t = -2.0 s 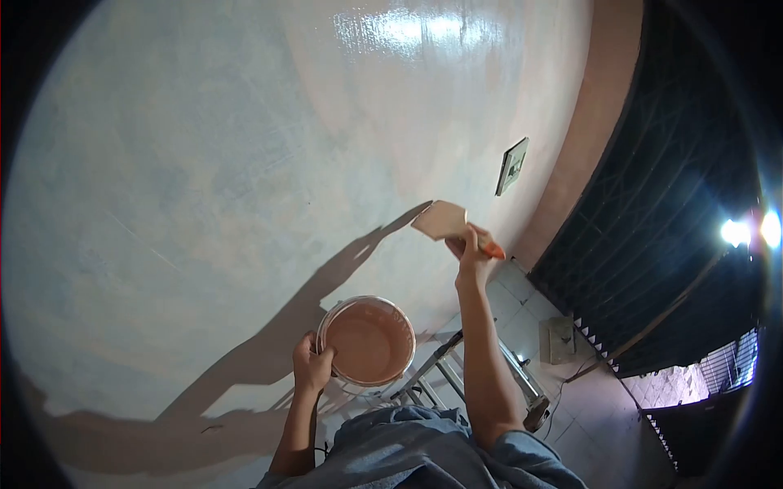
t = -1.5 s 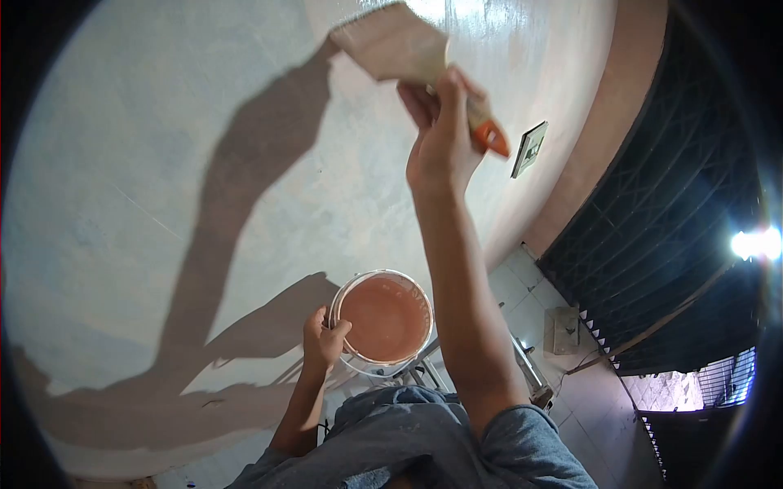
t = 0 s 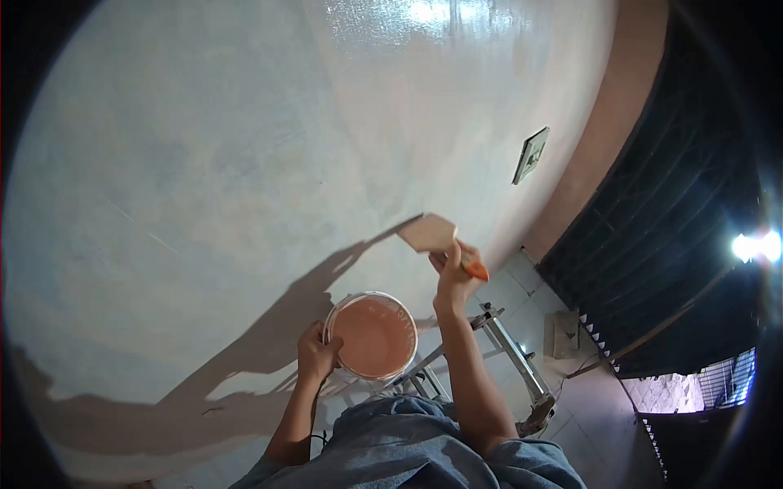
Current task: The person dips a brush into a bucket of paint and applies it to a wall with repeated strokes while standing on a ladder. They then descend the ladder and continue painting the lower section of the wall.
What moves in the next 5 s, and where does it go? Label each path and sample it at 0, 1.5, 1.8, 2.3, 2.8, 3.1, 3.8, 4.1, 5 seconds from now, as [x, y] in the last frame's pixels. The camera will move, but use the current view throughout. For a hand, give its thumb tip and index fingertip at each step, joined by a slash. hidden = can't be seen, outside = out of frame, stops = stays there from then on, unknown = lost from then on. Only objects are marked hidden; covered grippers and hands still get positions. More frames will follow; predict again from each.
wide paintbrush with orange-tipped handle: [440, 240] outside [440, 218] [477, 54] [465, 208] [516, 29] [481, 166] [504, 29] outside
left hand: [337, 340]/[332, 342] [342, 341]/[338, 339] [340, 343]/[335, 344] [340, 342]/[336, 342] [340, 343]/[336, 346] [345, 340]/[342, 338] stops
right hand: [455, 239]/[455, 239] [466, 18]/[466, 21] [463, 219]/[464, 218] [502, 92]/[502, 88] [475, 199]/[472, 204] [539, 35]/[534, 33] [496, 162]/[492, 164] [528, 45]/[525, 43] outside

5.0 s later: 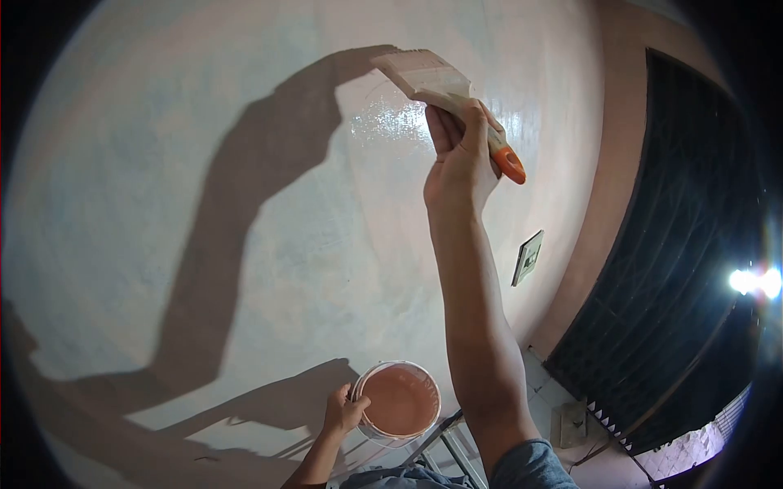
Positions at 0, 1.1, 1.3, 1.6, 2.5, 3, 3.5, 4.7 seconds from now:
wide paintbrush with orange-tipped handle: [449, 94] [490, 70] [487, 23] [478, 209] [483, 304] [520, 201] [511, 321] [440, 378]
white bucket of pink paint: [396, 402] [398, 403] [397, 403] [396, 402] [399, 401] [407, 398] [411, 399] [431, 377]
left hand: [365, 399]/[362, 401] [364, 401]/[361, 399] [364, 400]/[362, 399] [363, 400]/[359, 401] [364, 401]/[363, 397] [374, 397]/[372, 393] [380, 395]/[379, 390] [406, 381]/[397, 384]
right hand: [479, 106]/[475, 107] [502, 64]/[500, 69] [504, 27]/[505, 31] [501, 219]/[499, 222] [496, 303]/[494, 303] [534, 208]/[531, 207] [523, 322]/[522, 322] [433, 375]/[438, 375]

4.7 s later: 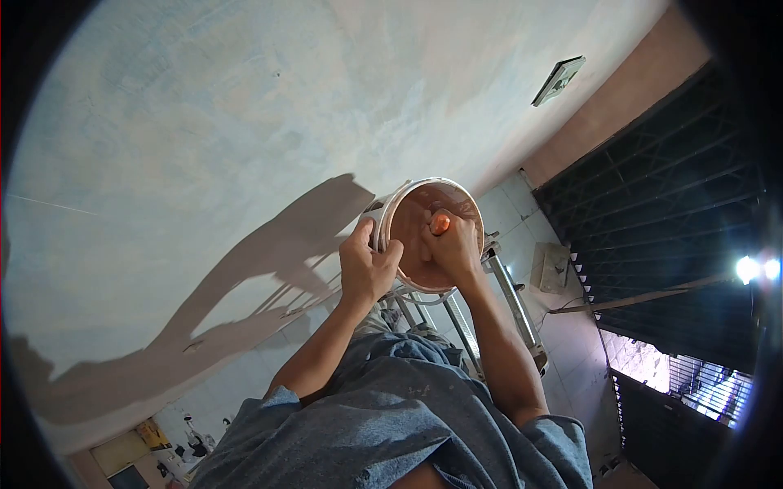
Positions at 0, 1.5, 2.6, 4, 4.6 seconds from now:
wide paintbrush with orange-tipped handle: [436, 230] [479, 240] [556, 98] [541, 125] [580, 60]
white bucket of pink paint: [426, 236] [419, 235] [397, 242] [365, 259] [364, 258]
left hand: [391, 241]/[378, 246] [380, 233]/[379, 234] [353, 249]/[351, 229] [319, 265]/[317, 243] [325, 267]/[323, 246]
right hand: [427, 225]/[433, 224] [510, 250]/[504, 244] [569, 119]/[565, 112] [552, 124]/[552, 125] [597, 78]/[591, 73]

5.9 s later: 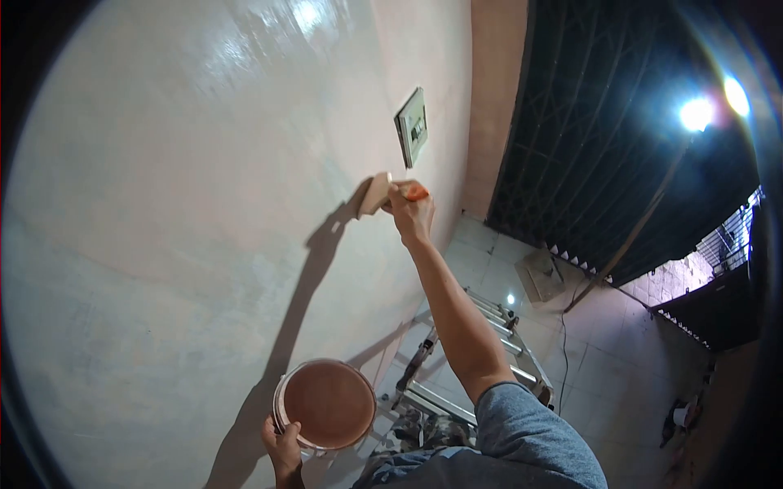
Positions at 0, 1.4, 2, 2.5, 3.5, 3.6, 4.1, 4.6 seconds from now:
wide paintbrush with orange-tipped handle: [388, 192] [370, 119] [372, 194] [399, 229] [427, 193] [421, 187] [408, 72] [419, 165]
white bucket of pink paint: [325, 405] [333, 406] [321, 415] stops
left hand: [294, 424]/[289, 410] [298, 421]/[295, 417] [290, 433]/[285, 426] stops
right hand: [394, 186]/[394, 188] [399, 127]/[396, 124] [385, 187]/[385, 190] [410, 223]/[412, 222] [435, 187]/[437, 185] [430, 180]/[431, 179] [430, 79]/[426, 75] [429, 155]/[431, 154]

